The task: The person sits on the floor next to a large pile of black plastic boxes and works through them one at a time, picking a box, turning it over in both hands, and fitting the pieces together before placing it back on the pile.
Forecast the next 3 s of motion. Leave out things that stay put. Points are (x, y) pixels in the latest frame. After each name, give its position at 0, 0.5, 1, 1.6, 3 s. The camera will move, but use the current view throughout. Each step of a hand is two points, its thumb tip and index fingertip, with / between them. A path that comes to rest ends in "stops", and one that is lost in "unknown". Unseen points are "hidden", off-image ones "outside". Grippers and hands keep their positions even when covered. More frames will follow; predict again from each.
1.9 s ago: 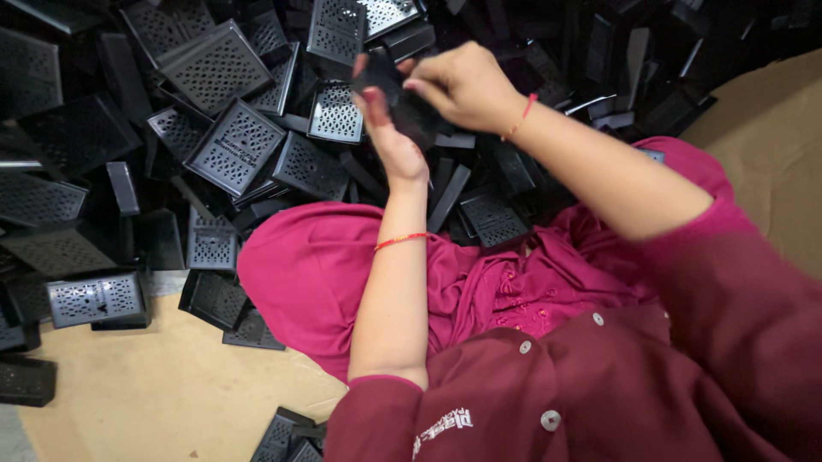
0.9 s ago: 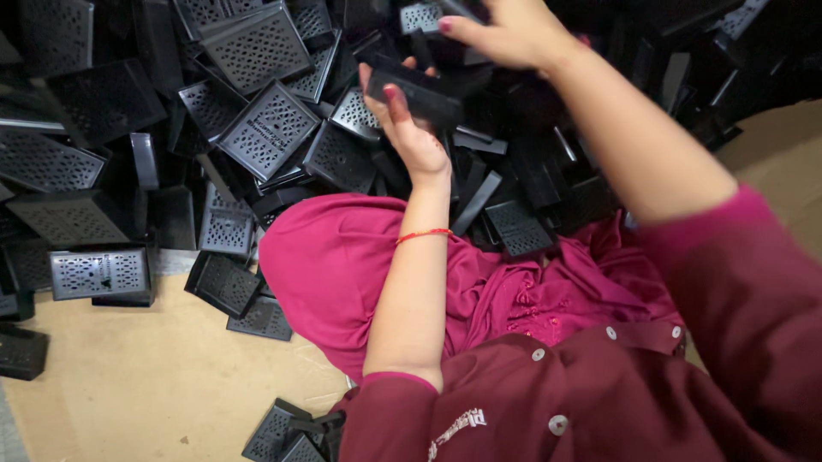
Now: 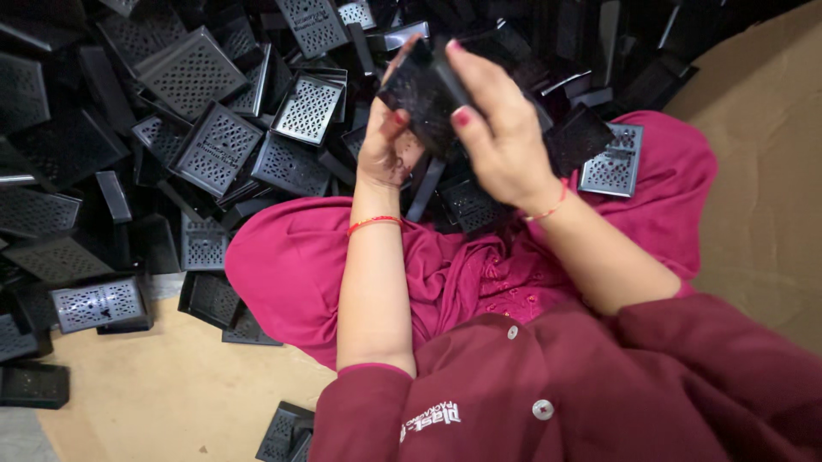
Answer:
black plastic box half: (411, 92) (418, 85) (410, 86) (396, 95) (410, 110)
black perforated box lid: (450, 87) (434, 82) (425, 78) (401, 79) (419, 101)
left hand: (401, 116)/(415, 37) (432, 125)/(420, 47) (418, 120)/(410, 44) (355, 79)/(399, 48) (381, 90)/(396, 52)
right hand: (463, 110)/(460, 48) (448, 123)/(432, 76) (436, 125)/(423, 70) (442, 136)/(426, 79) (432, 145)/(423, 82)

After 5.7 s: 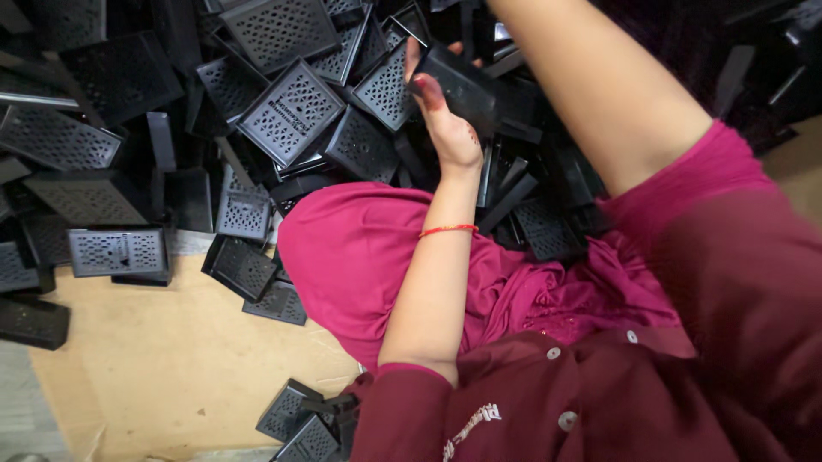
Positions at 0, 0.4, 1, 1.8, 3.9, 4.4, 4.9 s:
black plastic box half: (457, 90) (485, 61) (510, 76) (512, 71) hidden hidden hidden
black perforated box lid: hidden outside (531, 77) (532, 69) hidden hidden hidden
left hand: (418, 82)/(415, 42) (463, 55)/(443, 13) (514, 109)/(513, 26) (522, 106)/(520, 27) (411, 58)/(464, 44) (412, 63)/(462, 55) (423, 61)/(471, 57)

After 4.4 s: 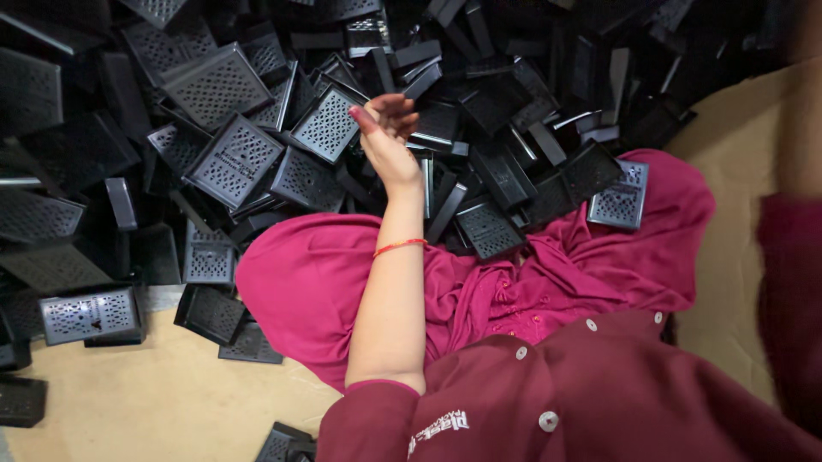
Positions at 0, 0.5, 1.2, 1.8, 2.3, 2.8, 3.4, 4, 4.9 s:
black plastic box half: hidden hidden (371, 114) (391, 109) (398, 92) (425, 81) (438, 93) (455, 109) (475, 157)
black plastic box piece: hidden hidden (430, 43) (374, 129) (304, 235) hidden hidden hidden hidden
black perforated box lid: hidden hidden hidden hidden hidden hidden hidden (483, 50) (494, 156)
left hand: (351, 112)/(397, 100) (361, 109)/(405, 100) (381, 106)/(354, 90) (384, 103)/(343, 81) (390, 81)/(364, 58) (439, 84)/(406, 60) (474, 111)/(450, 78) (466, 108)/(458, 57) (500, 208)/(469, 108)

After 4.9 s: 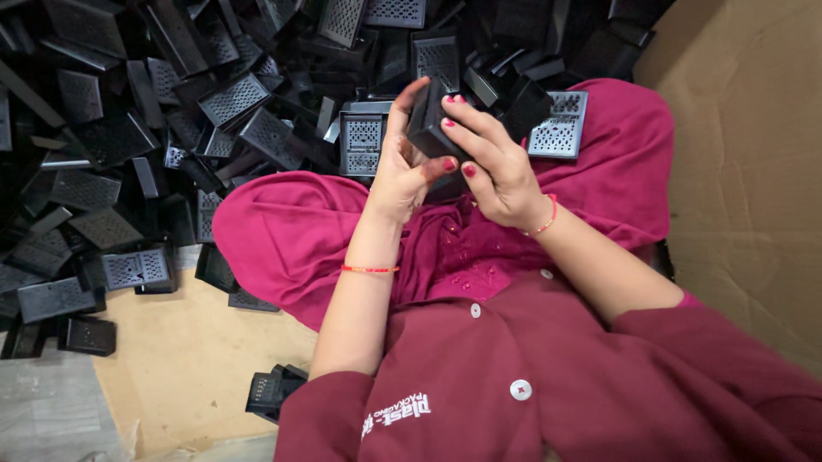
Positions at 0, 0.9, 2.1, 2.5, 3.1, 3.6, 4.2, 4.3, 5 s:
black plastic box half: (425, 122) (422, 152) hidden hidden hidden hidden hidden hidden hidden
black perforated box lid: (443, 119) (437, 146) hidden hidden hidden hidden hidden hidden hidden
black plastic box half: hidden hidden hidden hidden hidden (383, 66) (406, 102) (423, 122) (446, 118)
black perforated box lid: hidden hidden hidden hidden (376, 28) (475, 33) (434, 81) (440, 85) (459, 111)
black perforated box tray: (234, 99) (234, 99) (234, 99) (234, 99) (286, 74) hidden hidden hidden hidden
left hand: (454, 168)/(422, 81) (417, 153)/(401, 107) (234, 142)/(247, 138) (240, 109)/(216, 109) (299, 90)/(259, 59) (379, 83)/(377, 35) (433, 105)/(391, 42) (460, 140)/(401, 47) (485, 187)/(489, 115)
right hand: (465, 164)/(446, 126) (443, 178)/(438, 135) unknown

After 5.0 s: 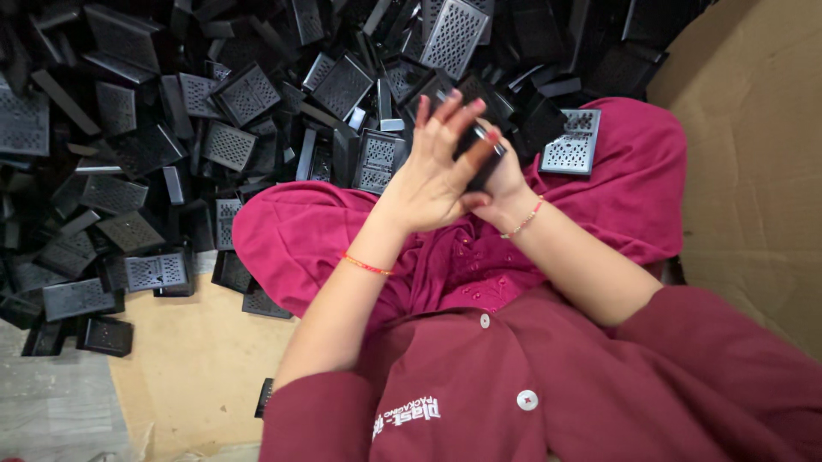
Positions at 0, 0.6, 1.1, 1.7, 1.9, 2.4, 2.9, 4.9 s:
black plastic box half: (460, 135) (452, 153) (457, 141) (454, 142) (462, 152) (460, 154) (462, 156) hidden
black perforated box lid: (473, 128) (472, 122) (472, 129) (465, 132) (474, 145) (472, 145) (468, 151) hidden
left hand: (497, 201)/(502, 132) (482, 208)/(457, 111) (483, 167)/(437, 105) (487, 164)/(447, 119) (483, 161)/(442, 120) (442, 146)/(426, 109) (432, 150)/(422, 115) (290, 87)/(284, 85)
right hand: (482, 118)/(443, 104) (489, 126)/(463, 112) (490, 169)/(479, 121) (491, 167)/(478, 129) (481, 178)/(473, 129) (487, 166)/(471, 122) (470, 191)/(461, 132) (416, 68)/(410, 56)

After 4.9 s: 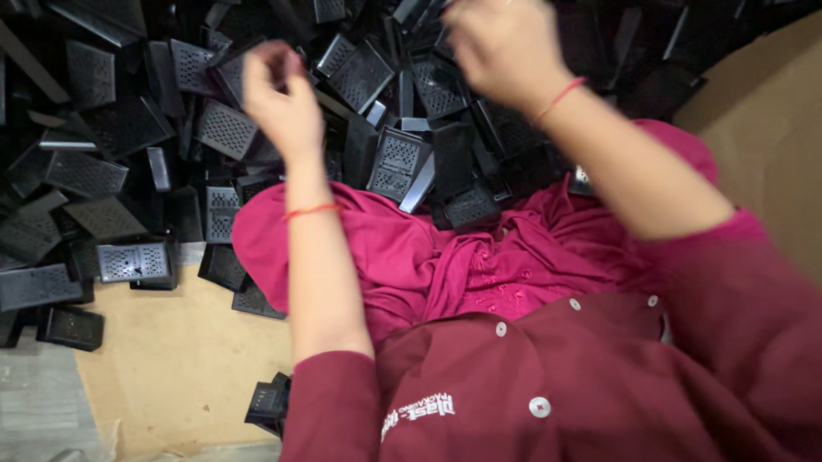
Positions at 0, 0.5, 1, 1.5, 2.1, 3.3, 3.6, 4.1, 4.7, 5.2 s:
black plastic box half: hidden hidden (374, 73) (450, 119) (461, 130) (442, 150) (446, 169) hidden hidden hidden
black perforated box lid: hidden hidden (458, 30) (472, 109) (485, 136) (442, 136) (452, 161) hidden hidden hidden
black perforated box tray: hidden hidden hidden (433, 61) (433, 61) (433, 61) (433, 61) (433, 61) (430, 65) (501, 79)
left hand: (293, 58)/(287, 55) (377, 101)/(358, 77) (379, 71)/(369, 42) (444, 119)/(441, 84) (473, 172)/(455, 78) (391, 142)/(429, 90) (382, 144)/(414, 125) (308, 121)/(334, 93) (293, 70)/(290, 72) (371, 83)/(360, 77)
right hand: (439, 54)/(434, 39) (404, 51)/(406, 30) (467, 77)/(462, 8) (478, 156)/(480, 96) (511, 186)/(496, 131) (489, 172)/(499, 146) (488, 193)/(500, 160) unknown

